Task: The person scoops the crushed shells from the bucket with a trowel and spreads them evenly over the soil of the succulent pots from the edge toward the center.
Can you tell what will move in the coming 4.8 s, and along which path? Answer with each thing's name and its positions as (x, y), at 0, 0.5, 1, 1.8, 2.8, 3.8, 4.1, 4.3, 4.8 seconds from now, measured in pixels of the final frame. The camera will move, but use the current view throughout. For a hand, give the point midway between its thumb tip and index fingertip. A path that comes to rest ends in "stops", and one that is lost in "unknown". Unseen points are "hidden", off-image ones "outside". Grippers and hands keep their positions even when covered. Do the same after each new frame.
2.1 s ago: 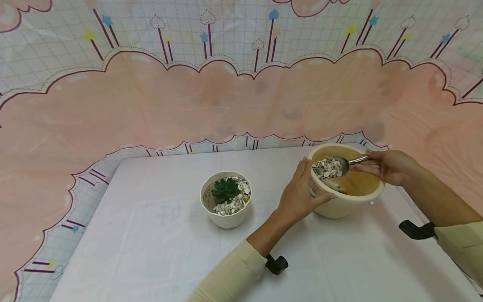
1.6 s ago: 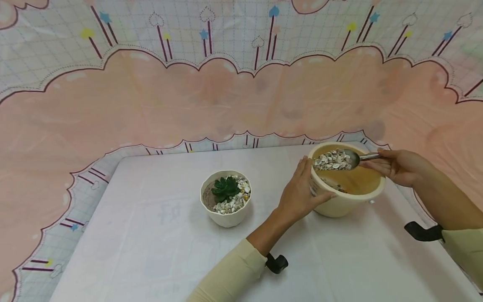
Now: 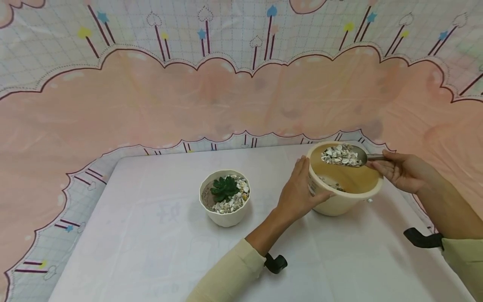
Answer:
metal trowel scoop: (355, 156) (344, 154) (316, 154) (278, 156) (264, 164) stops
left hand: (315, 174) (299, 171) (277, 166) (238, 169) (214, 181) (219, 189) (218, 188) (217, 187) (217, 191)
right hand: (373, 153) (363, 149) (334, 146) (296, 146) (280, 150) stops

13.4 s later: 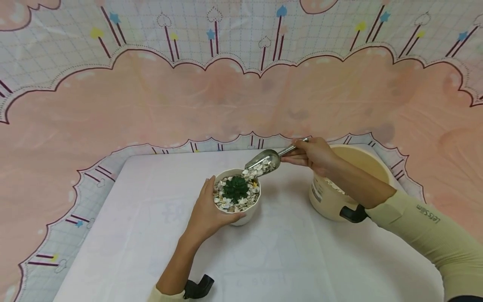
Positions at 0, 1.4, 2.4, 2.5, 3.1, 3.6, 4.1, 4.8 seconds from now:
metal trowel scoop: (269, 160) (270, 161) (258, 160) (258, 159) (256, 157) (252, 154) (258, 157) (306, 142)
right hand: (285, 143) (286, 144) (275, 142) (274, 143) (273, 140) (270, 139) (273, 138) (331, 126)

